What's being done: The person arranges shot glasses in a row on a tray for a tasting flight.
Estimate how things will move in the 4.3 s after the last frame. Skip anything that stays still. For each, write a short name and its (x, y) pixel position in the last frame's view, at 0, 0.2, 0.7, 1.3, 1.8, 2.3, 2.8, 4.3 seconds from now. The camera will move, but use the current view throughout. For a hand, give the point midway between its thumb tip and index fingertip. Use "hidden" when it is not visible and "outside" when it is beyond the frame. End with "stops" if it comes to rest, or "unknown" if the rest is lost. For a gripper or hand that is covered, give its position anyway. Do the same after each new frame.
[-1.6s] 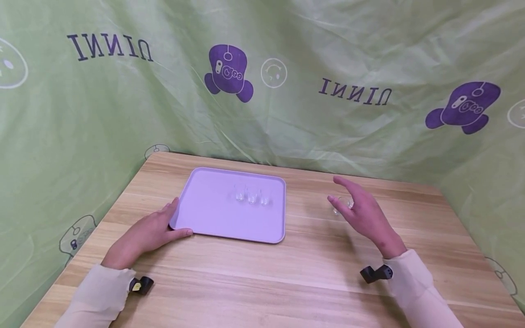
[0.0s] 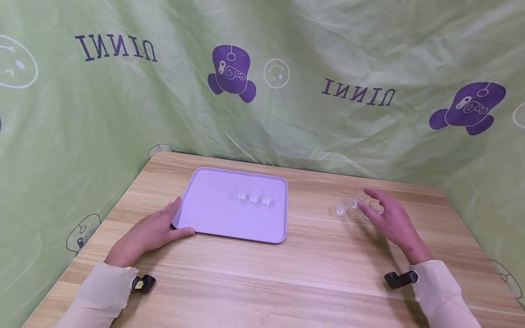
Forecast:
clear shot glass: (372, 210) (372, 210) (372, 210) (372, 210) (372, 211) (371, 210) (372, 210) (364, 198)
right hand: (364, 197) (366, 199) (368, 203) (370, 204) (369, 205) (370, 208) (371, 207) (361, 194)

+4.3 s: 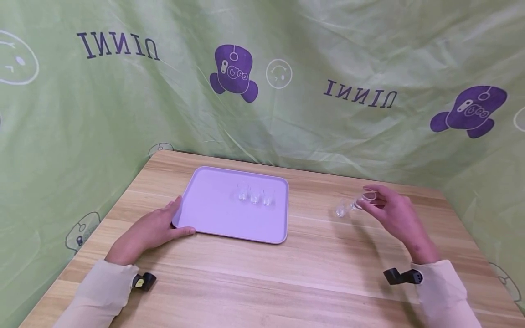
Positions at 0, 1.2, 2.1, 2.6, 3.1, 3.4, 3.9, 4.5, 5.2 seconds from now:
clear shot glass: (365, 200) (307, 187) (274, 180) (259, 176) (245, 175) (240, 174) (235, 177) (231, 184) (231, 189)
right hand: (362, 196) (302, 186) (267, 178) (251, 177) (238, 174) (233, 174) (226, 178) (225, 185) (226, 190)

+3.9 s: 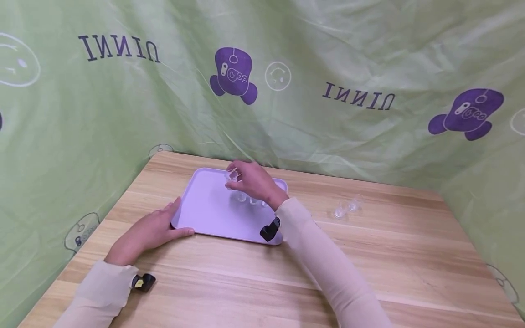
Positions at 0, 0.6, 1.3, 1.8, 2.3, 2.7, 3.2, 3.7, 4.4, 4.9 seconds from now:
clear shot glass: (234, 178) (230, 185) (231, 190) stops
right hand: (226, 179) (224, 186) (225, 191) (225, 189) (224, 187) (231, 183) (245, 182) (269, 182) (314, 186) (329, 195)

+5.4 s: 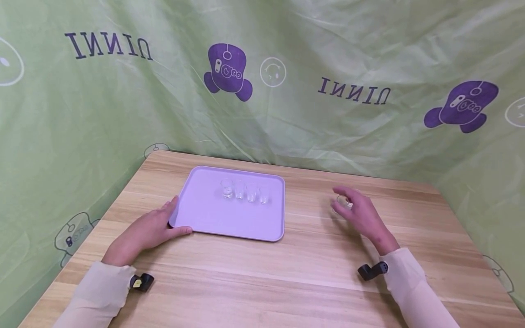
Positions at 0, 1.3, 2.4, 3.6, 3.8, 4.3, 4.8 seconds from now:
clear shot glass: (339, 204) (339, 205) (329, 199) (295, 182) (288, 180) (273, 174) (257, 172)
right hand: (334, 197) (339, 206) (328, 199) (292, 182) (286, 181) (269, 175) (253, 172)

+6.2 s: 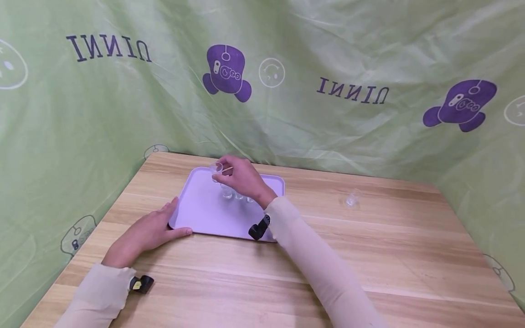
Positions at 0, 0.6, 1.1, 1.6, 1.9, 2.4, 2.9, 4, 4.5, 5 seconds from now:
clear shot glass: (217, 171) (215, 175) (214, 179) (213, 184) (213, 187) stops
right hand: (213, 172) (212, 177) (211, 178) (211, 184) (210, 187) (211, 188) (212, 188) (214, 179) (233, 182) (257, 184)

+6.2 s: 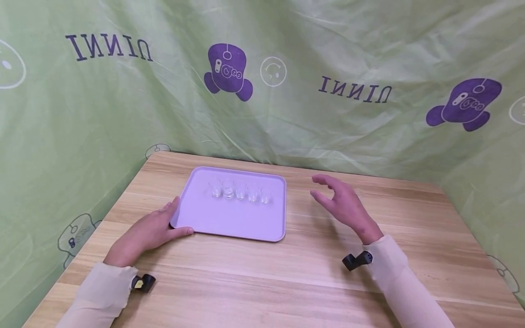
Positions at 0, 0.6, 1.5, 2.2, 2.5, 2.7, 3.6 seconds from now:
right hand: (313, 186) (337, 186) (359, 193) (359, 195) (359, 194) (358, 195) (353, 194)

